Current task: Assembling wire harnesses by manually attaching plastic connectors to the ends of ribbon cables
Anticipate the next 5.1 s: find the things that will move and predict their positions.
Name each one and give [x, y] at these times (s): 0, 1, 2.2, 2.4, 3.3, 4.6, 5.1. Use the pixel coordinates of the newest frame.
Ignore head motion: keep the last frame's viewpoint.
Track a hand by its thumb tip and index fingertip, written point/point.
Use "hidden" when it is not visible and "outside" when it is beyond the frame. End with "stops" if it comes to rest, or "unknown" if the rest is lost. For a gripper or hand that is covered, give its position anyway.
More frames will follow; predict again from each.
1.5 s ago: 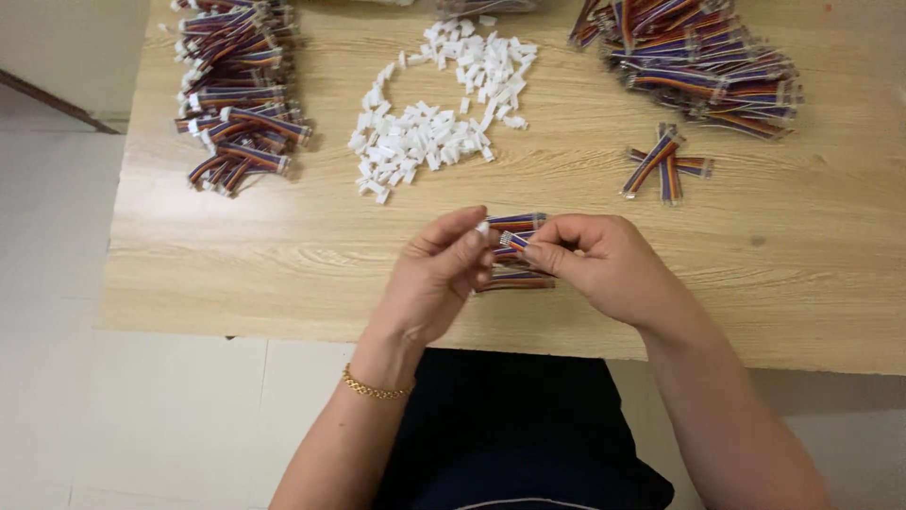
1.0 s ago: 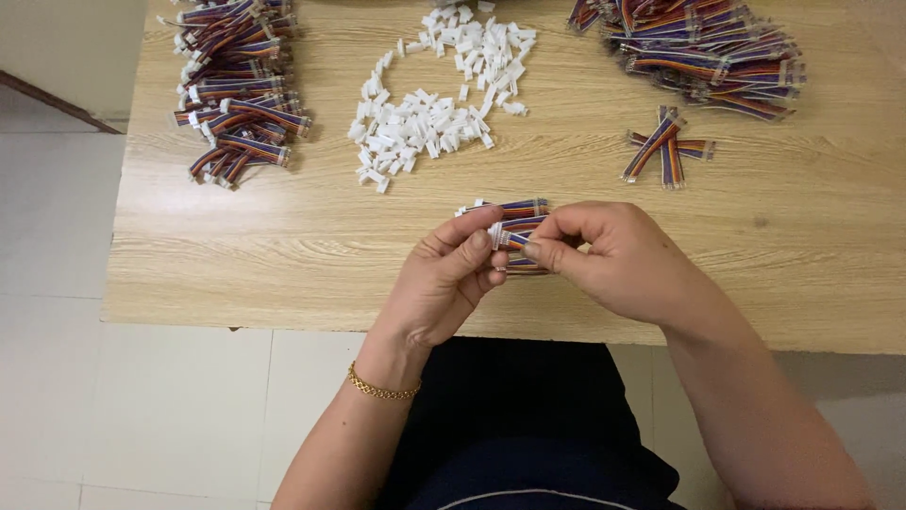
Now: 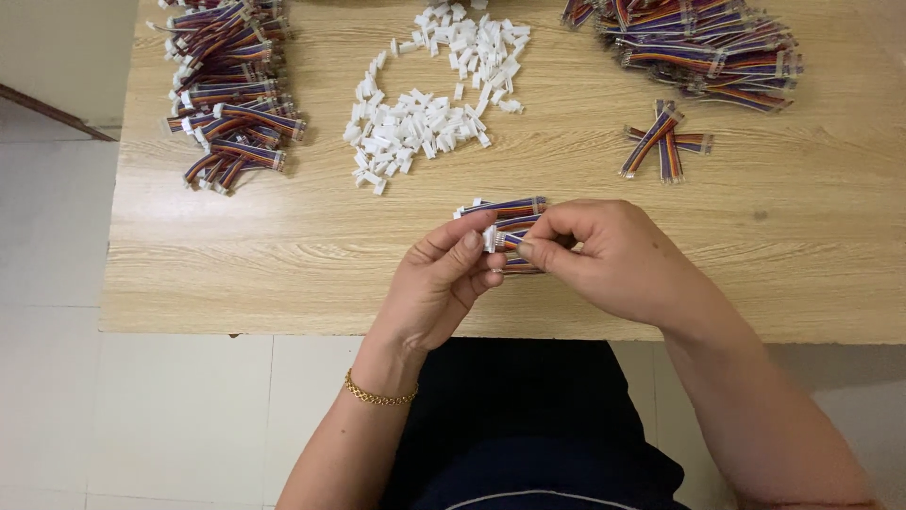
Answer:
left hand: [476, 238]/[491, 215] [479, 239]/[491, 216] [484, 239]/[491, 218] [485, 244]/[490, 223] [494, 244]/[497, 224] [490, 248]/[495, 229] [492, 252]/[495, 233]

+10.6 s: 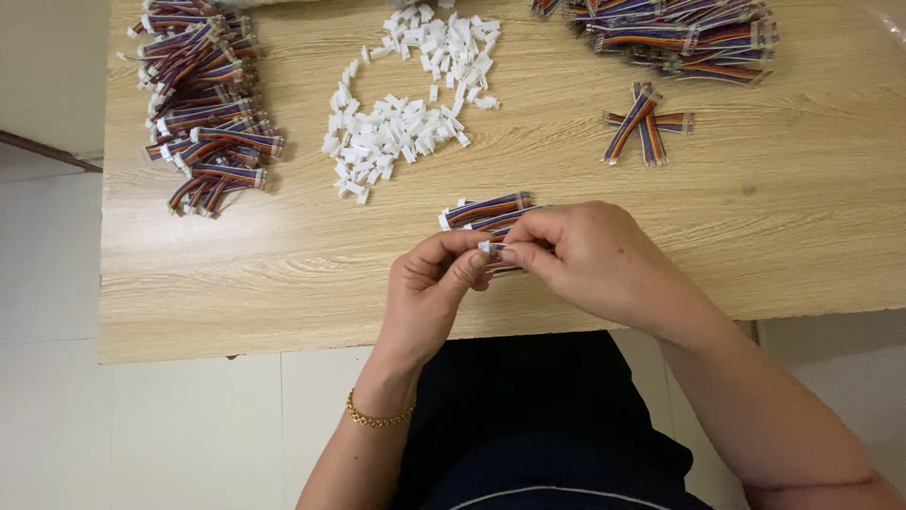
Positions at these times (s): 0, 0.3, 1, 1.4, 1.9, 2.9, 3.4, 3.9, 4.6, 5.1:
white plastic connector: [486, 246] [487, 244] [490, 254] [491, 254] [473, 230] [472, 303] [474, 303] [473, 290] [472, 275] [465, 275]
multicolored ribbon cable: [524, 252] [522, 252] [522, 256] [522, 258] [530, 254] [502, 295] [504, 293] [493, 292] [506, 275] [495, 285]
left hand: [484, 254]/[487, 237] [485, 250]/[490, 234] [493, 259]/[495, 249] [493, 260]/[498, 252] [471, 237]/[478, 231] [457, 278]/[478, 287] [460, 282]/[483, 282] [463, 280]/[470, 280] [459, 265]/[477, 256] [457, 279]/[463, 256]
right hand: [509, 251]/[519, 260] [509, 255]/[522, 262] [513, 252]/[526, 260] [516, 254]/[536, 268] [526, 259]/[531, 266] [489, 295]/[495, 299] [495, 294]/[499, 296] [482, 298]/[481, 300] [496, 276]/[501, 285] [486, 284]/[494, 295]

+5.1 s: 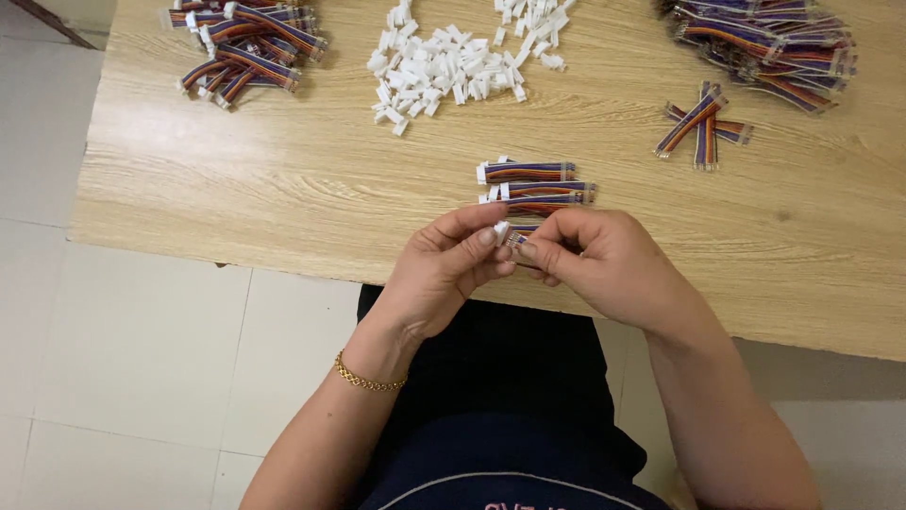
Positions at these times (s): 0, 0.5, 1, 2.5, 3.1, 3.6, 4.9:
white plastic connector: [501, 232] [511, 234] stops
multicolored ribbon cable: [534, 248] [546, 249] [547, 249] [557, 247] [558, 246] [558, 245] [556, 237]
left hand: [493, 235]/[502, 213] [502, 236]/[513, 215] [501, 240]/[512, 219] [512, 241]/[517, 222] stops
right hand: [525, 245]/[530, 259] [537, 246]/[539, 259] [538, 246]/[539, 258] [544, 247]/[549, 255] [544, 248]/[548, 256] [544, 242]/[548, 257] [545, 228]/[545, 236]

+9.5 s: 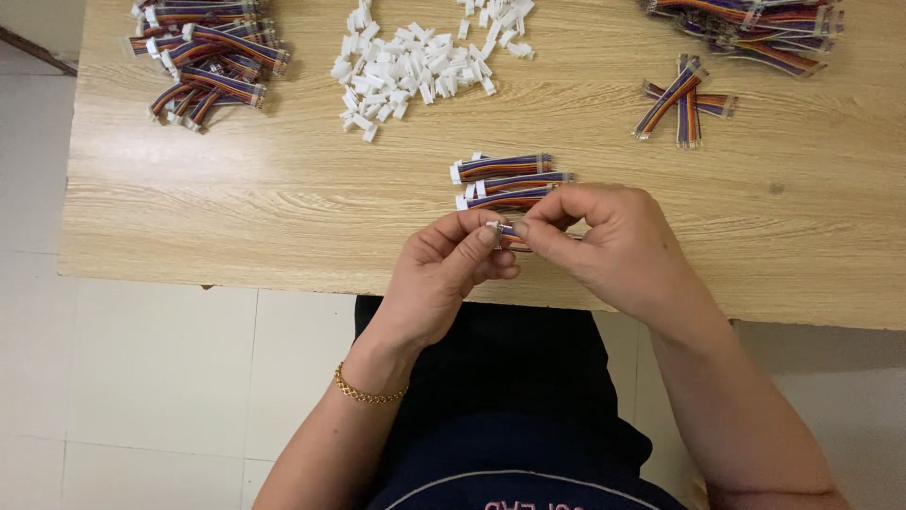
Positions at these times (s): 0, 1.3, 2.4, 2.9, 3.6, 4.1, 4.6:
white plastic connector: [493, 229] [495, 229] [495, 228] [496, 217] [465, 167] [465, 165] [479, 185]
multicolored ribbon cable: [534, 235] [538, 238] [531, 236] [532, 226] [525, 185] [516, 183] [529, 201]
left hand: [491, 229]/[504, 222] [493, 231]/[503, 223] [491, 235]/[500, 225] [498, 225]/[504, 217] [483, 195]/[491, 196] [480, 191]/[483, 196] [486, 201]/[497, 204]
right hand: [522, 228]/[523, 231] [523, 236]/[524, 244] [516, 231]/[526, 238] [520, 217]/[519, 223] [535, 206]/[537, 211] [529, 198]/[533, 158] [517, 209]/[517, 215]

